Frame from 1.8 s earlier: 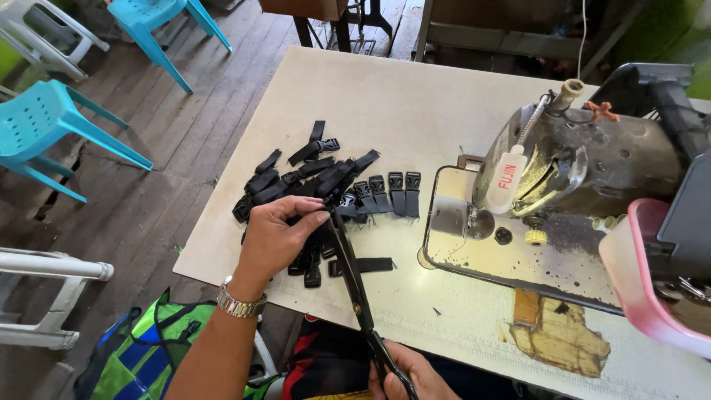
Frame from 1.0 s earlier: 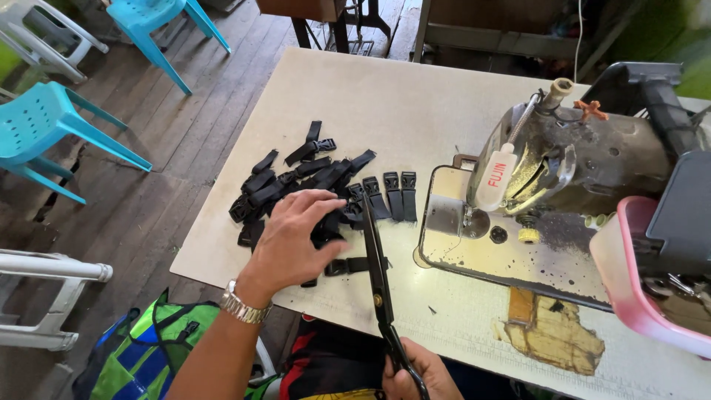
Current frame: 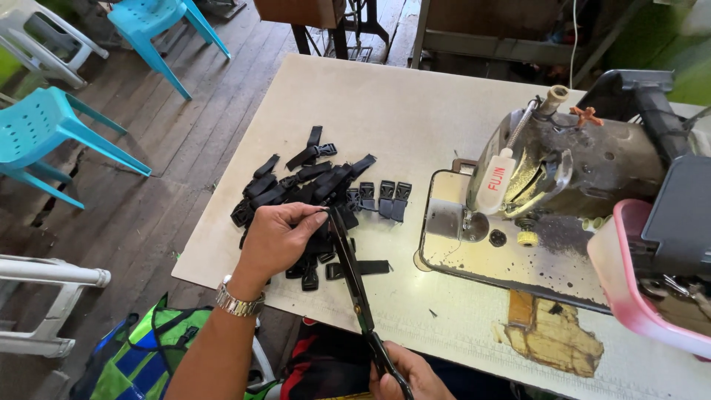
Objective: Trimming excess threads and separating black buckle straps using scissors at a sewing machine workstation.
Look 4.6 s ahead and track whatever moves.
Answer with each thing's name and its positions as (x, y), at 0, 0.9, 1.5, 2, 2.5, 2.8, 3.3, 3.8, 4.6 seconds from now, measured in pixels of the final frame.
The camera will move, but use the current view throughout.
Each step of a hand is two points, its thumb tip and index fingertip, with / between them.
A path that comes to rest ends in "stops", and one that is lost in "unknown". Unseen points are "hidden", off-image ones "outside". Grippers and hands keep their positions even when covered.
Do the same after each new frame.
large black scissors: (359, 303) (381, 303) (372, 308) (385, 303) (366, 303) (365, 299) (369, 296) (380, 307) (383, 309)
black buckle strap: (353, 201) (353, 201) (353, 203) (341, 206) (333, 217) (332, 222) (328, 209) hidden hidden
left hand: (323, 218)/(324, 212) (353, 250)/(346, 198) (338, 202)/(343, 207) (326, 188)/(331, 202) (334, 201)/(338, 197) (332, 208)/(332, 206) (321, 210)/(327, 192) (337, 201)/(346, 199) (317, 181)/(323, 175)
right hand: (380, 372)/(373, 378) (409, 378)/(392, 383) (397, 374)/(381, 385) (417, 370)/(393, 377) (397, 373)/(381, 381) (392, 365)/(373, 373) (389, 363)/(377, 370) (408, 372)/(384, 381) (412, 374)/(387, 383)

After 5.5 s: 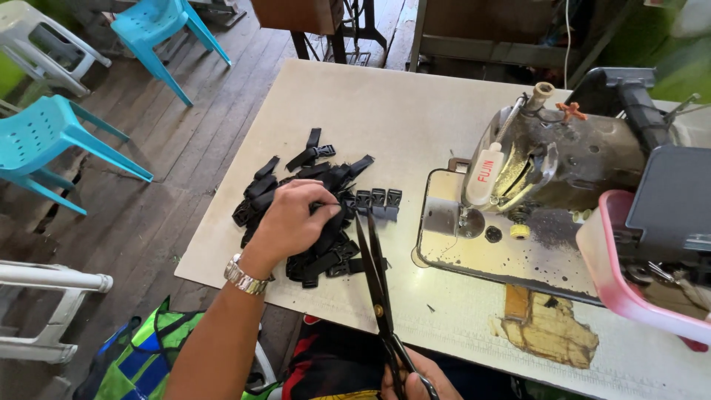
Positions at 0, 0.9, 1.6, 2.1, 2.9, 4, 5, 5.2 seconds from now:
large black scissors: (380, 308) (373, 295) (407, 300) (405, 306) (382, 296) (415, 310) (396, 305) (399, 302)
black buckle strap: (378, 202) (378, 202) (378, 202) (378, 202) (378, 202) (381, 218) (371, 220) (373, 224)
black buckle strap: (362, 202) (362, 202) (362, 202) (364, 216) (347, 217) hidden hidden hidden
left hand: (337, 208)/(335, 208) (338, 207)/(334, 211) (354, 255)/(369, 240) (358, 230)/(358, 232) (350, 210)/(349, 210) (370, 233)/(374, 237) (362, 218)/(366, 224) (369, 225)/(375, 228)
right hand: (409, 369)/(383, 380) (384, 366)/(386, 372) (433, 370)/(407, 380) (428, 369)/(406, 382) (395, 363)/(390, 375) (438, 374)/(421, 389) (413, 371)/(400, 381) (410, 373)/(405, 378)

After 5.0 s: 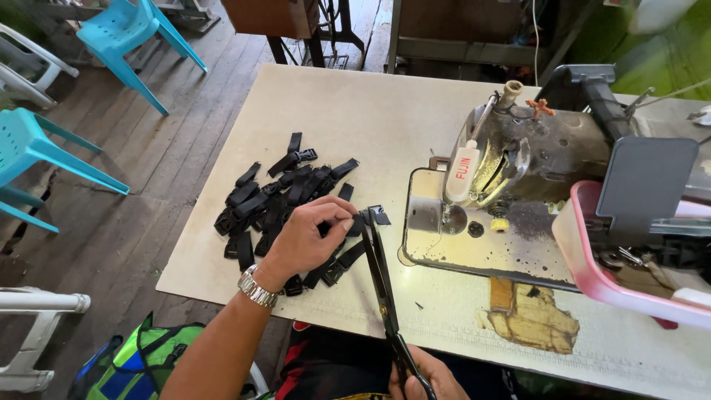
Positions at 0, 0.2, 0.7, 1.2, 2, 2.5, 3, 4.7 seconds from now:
large black scissors: (386, 307) (388, 303) (393, 301) (391, 293) (402, 311) (409, 322) (410, 310) hidden
black buckle strap: (379, 216) (379, 216) (379, 216) (379, 216) (401, 221) (386, 231) (387, 224) (377, 213)
black buckle strap: (355, 226) (359, 229) (366, 231) (370, 236) hidden hidden hidden (359, 245)
black buckle strap: (345, 261) (345, 261) (345, 261) (345, 261) (345, 261) (345, 261) (345, 261) (359, 272)
left hand: (348, 223)/(352, 228) (356, 228)/(362, 231) (360, 229)/(367, 235) (362, 231)/(370, 237) (384, 238)/(389, 240) (370, 230)/(370, 236) (373, 229)/(377, 232) (355, 288)/(355, 272)

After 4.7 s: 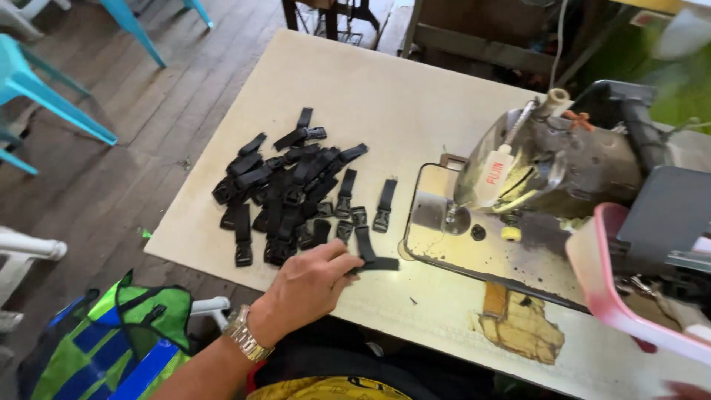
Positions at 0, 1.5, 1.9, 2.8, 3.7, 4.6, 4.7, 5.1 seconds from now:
black buckle strap: (384, 204) (366, 199) hidden hidden hidden hidden hidden hidden
bunch of black buckle straps: hidden (280, 215) (229, 196) (275, 236) (242, 218) (234, 218) (232, 220) (224, 218)
left hand: (353, 276)/(355, 261) (302, 216)/(295, 211) (257, 193)/(258, 192) (286, 247)/(268, 232) (257, 219)/(258, 223) (249, 207)/(244, 215) (251, 206)/(246, 212) (228, 209)/(225, 207)

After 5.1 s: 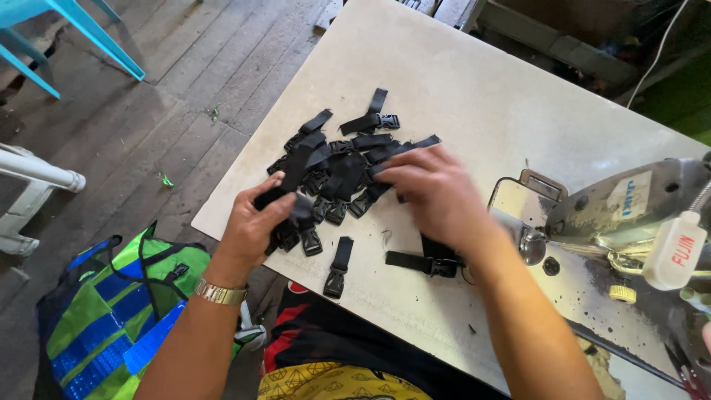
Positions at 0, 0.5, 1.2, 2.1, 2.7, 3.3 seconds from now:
bunch of black buckle straps: (284, 203) (266, 208) (270, 205) (252, 205) (250, 209) (229, 201)
left hand: (290, 195)/(287, 192) (252, 177)/(269, 186) (261, 176)/(275, 180) (240, 182)/(257, 169) (230, 186)/(250, 170) (266, 213)/(247, 201)
right hand: (398, 185)/(378, 180) (404, 218)/(393, 218) (395, 193)/(381, 186) (325, 178)/(307, 159) (309, 204)/(287, 161) (359, 180)/(349, 173)

